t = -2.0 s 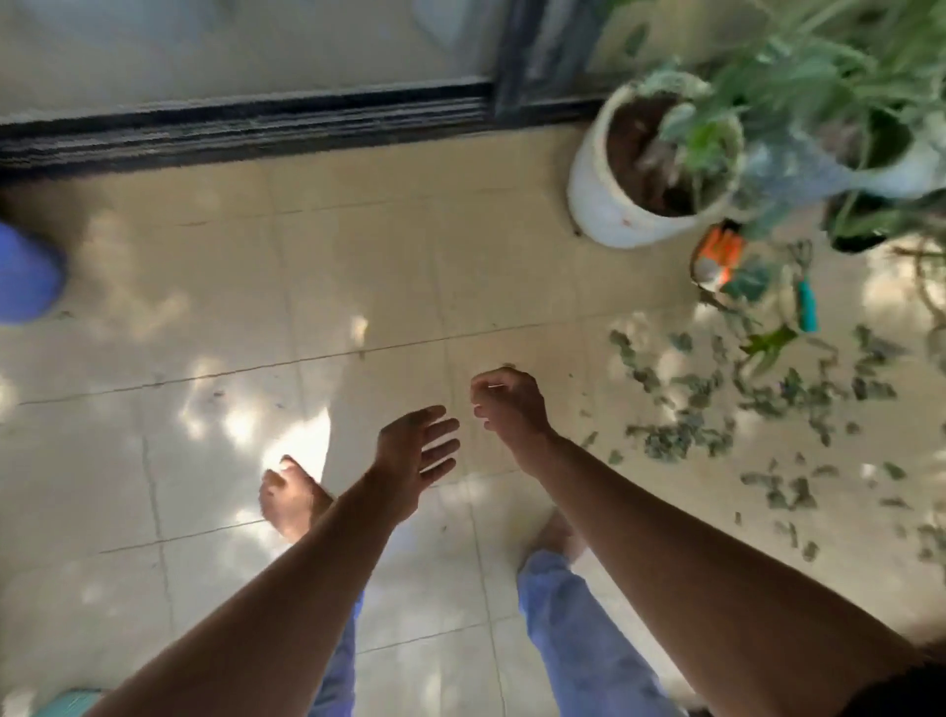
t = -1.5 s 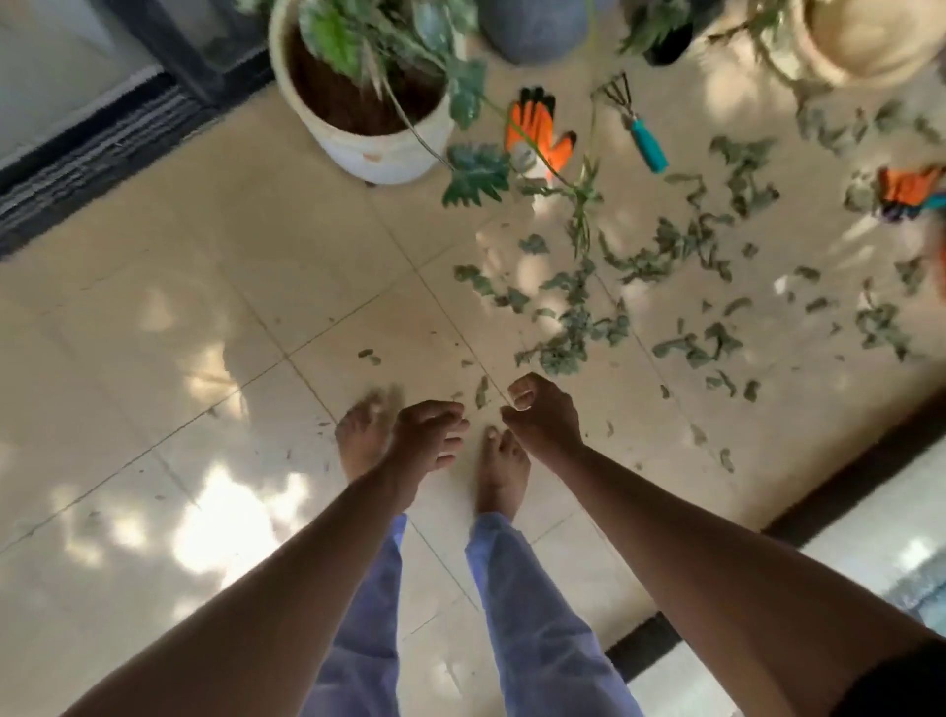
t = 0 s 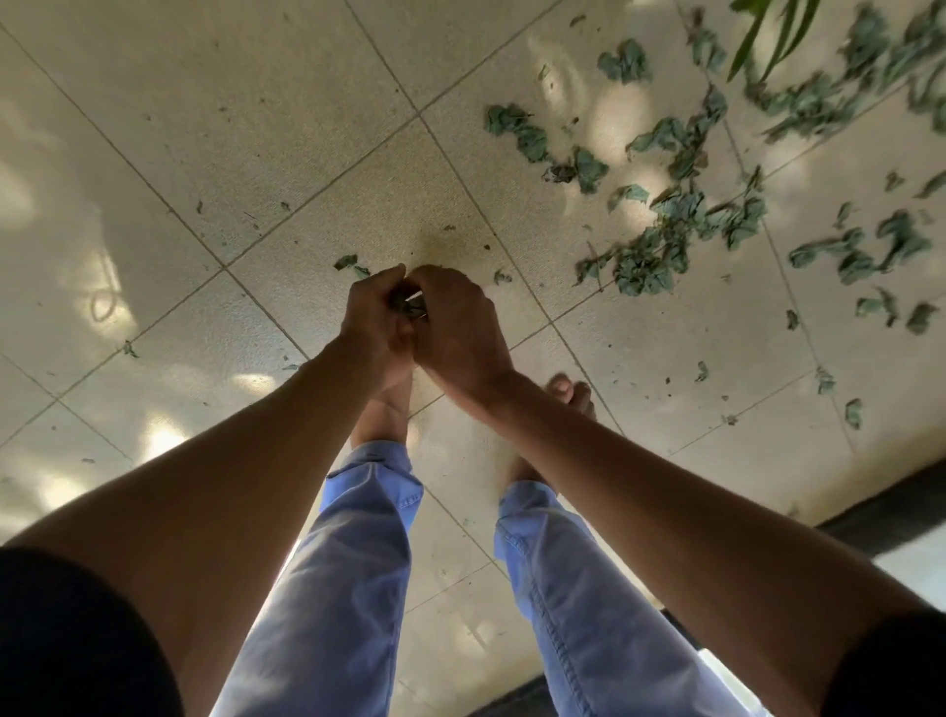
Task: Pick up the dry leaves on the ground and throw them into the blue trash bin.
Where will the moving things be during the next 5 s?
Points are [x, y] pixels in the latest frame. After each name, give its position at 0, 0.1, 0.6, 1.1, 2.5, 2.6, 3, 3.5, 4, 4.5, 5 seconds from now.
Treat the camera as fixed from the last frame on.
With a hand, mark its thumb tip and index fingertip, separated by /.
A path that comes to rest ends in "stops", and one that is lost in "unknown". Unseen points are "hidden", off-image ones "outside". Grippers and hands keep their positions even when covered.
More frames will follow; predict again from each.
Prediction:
bunch of dry green leaves: [409, 303] [393, 292] [296, 330] [305, 357] [509, 326] [516, 330] [571, 318] [569, 320] [570, 315] [546, 316] [498, 307]
left hand: [406, 281]/[435, 291] [396, 268]/[424, 275] [278, 298]/[300, 298] [300, 326]/[320, 334] [528, 299]/[552, 315] [533, 305]/[555, 317] [573, 295]/[600, 309] [584, 290]/[614, 297] [585, 290]/[606, 291] [562, 291]/[583, 293] [518, 280]/[532, 281]
right hand: [405, 306]/[406, 292] [395, 315]/[398, 273] [377, 278]/[361, 249] [397, 280]/[381, 277] [610, 299]/[611, 270] [613, 311]/[610, 288] [584, 337]/[595, 318] [630, 351]/[621, 308] [620, 373]/[602, 318] [653, 320]/[644, 289] [576, 311]/[590, 263]

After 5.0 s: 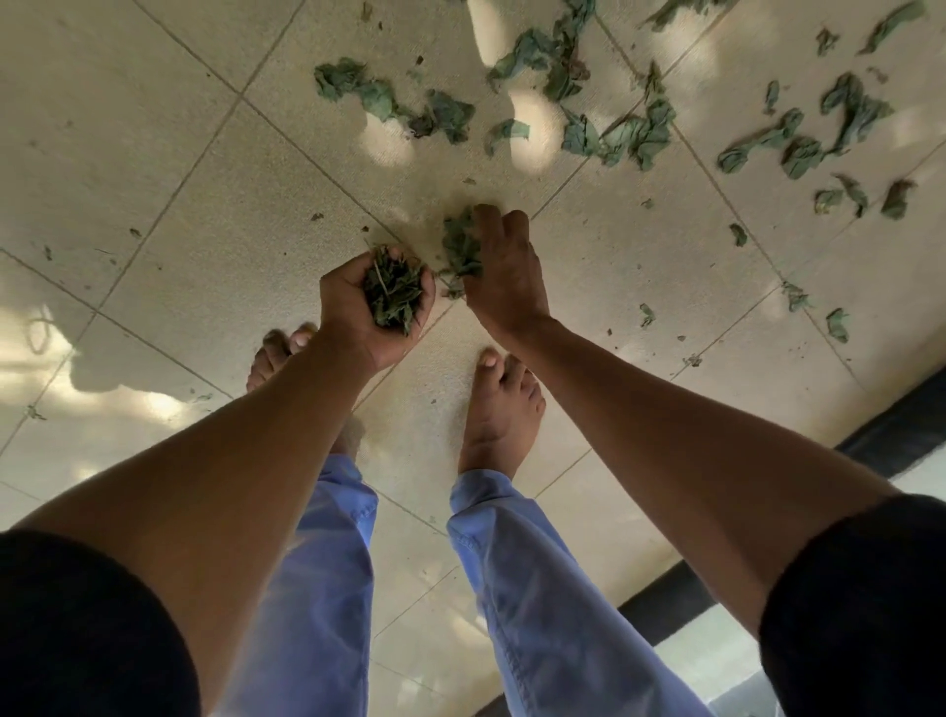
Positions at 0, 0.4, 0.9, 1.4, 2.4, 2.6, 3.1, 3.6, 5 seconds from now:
bunch of dry green leaves: [392, 291] [361, 285] [359, 291] [375, 270] [321, 237] [280, 250] [232, 272] [262, 283] [730, 451]
left hand: [394, 257]/[405, 255] [360, 250]/[370, 251] [358, 256]/[370, 257] [382, 242]/[388, 248] [328, 197]/[328, 198] [285, 209]/[280, 211] [230, 231]/[225, 233] [260, 245]/[258, 247] [690, 384]/[803, 436]
right hand: [479, 277]/[481, 220] [457, 298]/[450, 202] [465, 273]/[445, 265] [399, 273]/[377, 259] [478, 157]/[475, 85] [406, 130]/[398, 77] [392, 158]/[306, 74] [401, 187]/[378, 182] [808, 514]/[801, 436]

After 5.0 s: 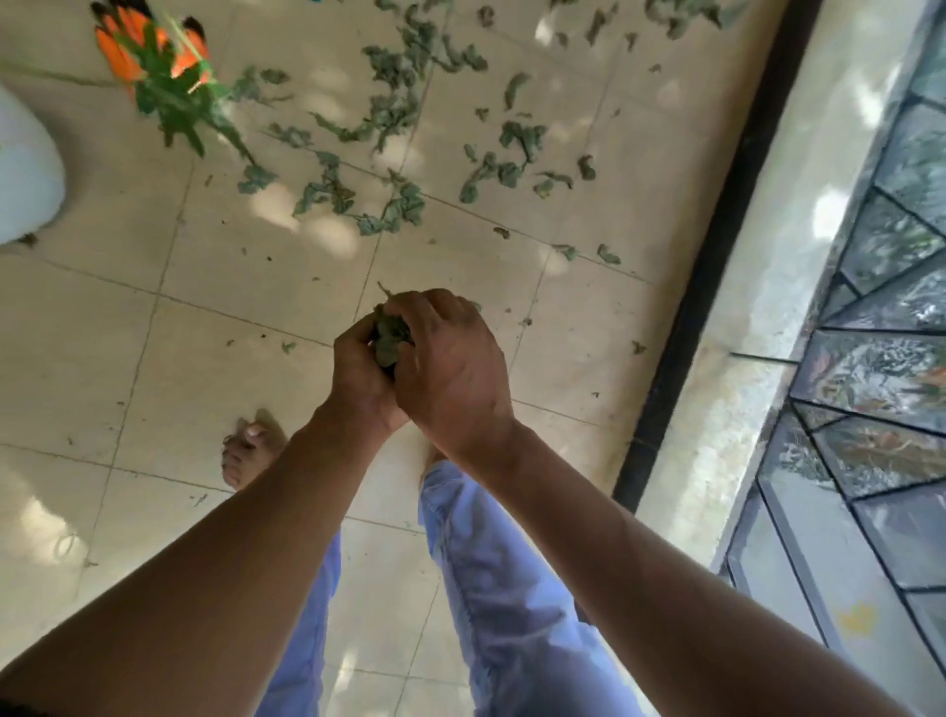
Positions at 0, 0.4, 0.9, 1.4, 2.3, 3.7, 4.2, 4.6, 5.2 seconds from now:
bunch of dry green leaves: [389, 339] [429, 309] [418, 293] [406, 270] [487, 185] [452, 220] [431, 205] [419, 233] [419, 243]
left hand: [395, 322]/[412, 317] [422, 275]/[442, 281] [421, 267]/[431, 271] [408, 247]/[420, 251] [491, 161]/[501, 159] [446, 196]/[455, 195] [424, 185]/[437, 180] [411, 211]/[427, 206] [411, 223]/[424, 220]
right hand: [415, 346]/[393, 316] [543, 299]/[527, 271] [488, 318]/[484, 304] [482, 310]/[476, 296] [584, 263]/[589, 255] [565, 183]/[581, 158] [494, 160]/[504, 113] [480, 243]/[469, 190] [508, 198]/[514, 158]

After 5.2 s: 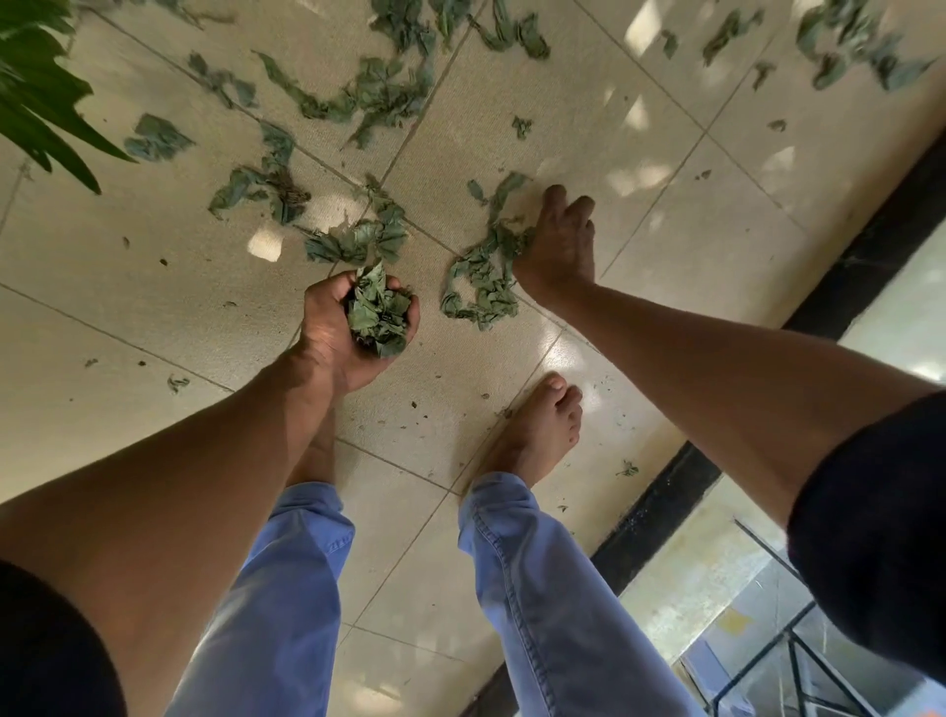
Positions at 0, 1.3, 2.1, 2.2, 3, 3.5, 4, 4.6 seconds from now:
bunch of dry green leaves: [378, 312] [356, 344] [369, 352] [376, 351] [450, 292] [451, 279] [446, 270] [383, 293]
left hand: [374, 278]/[392, 281] [351, 310]/[366, 312] [365, 316]/[382, 318] [369, 319]/[387, 318] [459, 273]/[458, 284] [452, 264]/[465, 272] [432, 249]/[473, 255] [369, 273]/[400, 268]
right hand: [525, 258]/[549, 204] [470, 351]/[438, 265] [492, 335]/[470, 318] [481, 325]/[465, 317] [477, 324]/[451, 284] [443, 316]/[459, 270] [460, 315]/[464, 271] [519, 310]/[525, 274]

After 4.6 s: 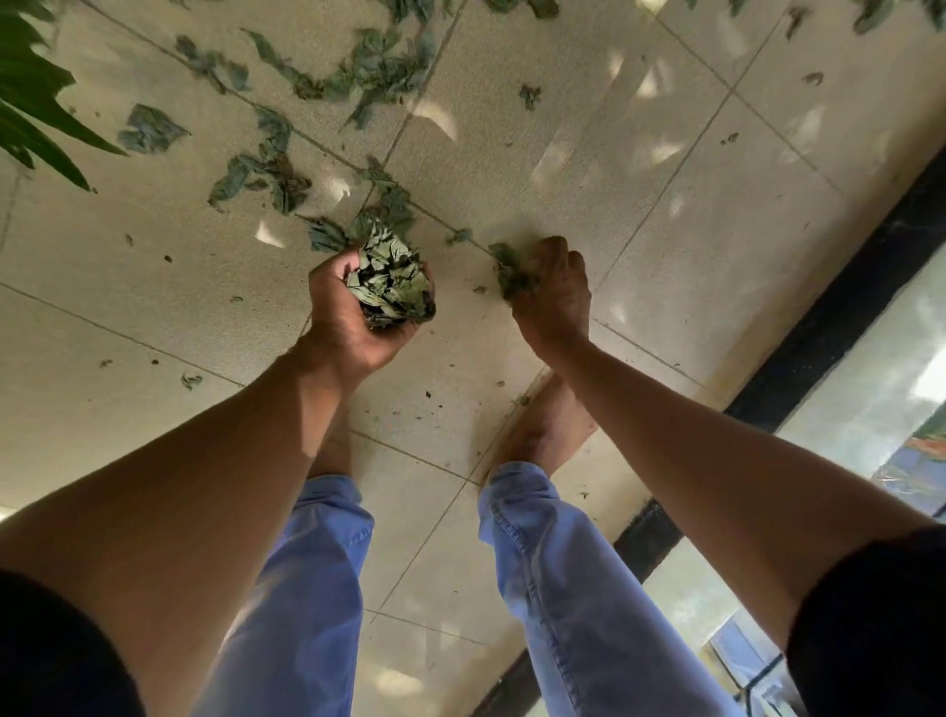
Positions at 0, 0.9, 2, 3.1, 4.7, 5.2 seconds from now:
bunch of dry green leaves: [390, 281] [287, 288] [290, 303] [275, 325] outside outside
left hand: [374, 260]/[407, 255] [237, 276]/[258, 258] [220, 307]/[253, 285] [35, 376]/[51, 339] outside outside
right hand: [532, 293]/[538, 255] [393, 277]/[334, 177] [375, 243]/[348, 223] outside outside unknown

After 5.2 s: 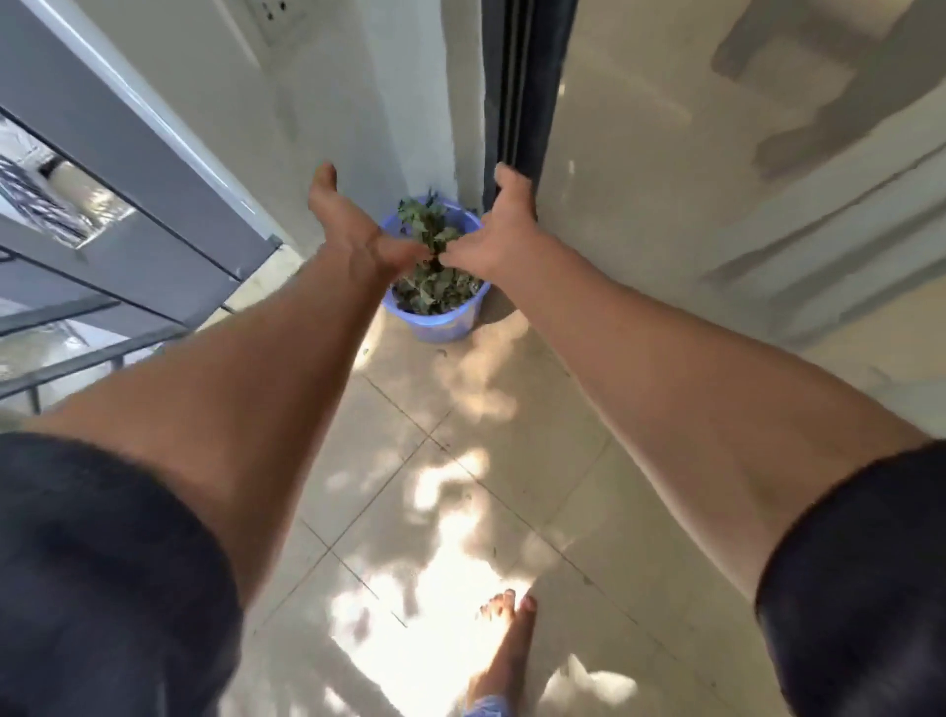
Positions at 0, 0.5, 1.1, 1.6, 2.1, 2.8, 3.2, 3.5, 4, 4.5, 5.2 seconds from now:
left hand: [331, 168]/[379, 215] [506, 379]/[517, 392] outside outside outside outside outside outside outside outside outside

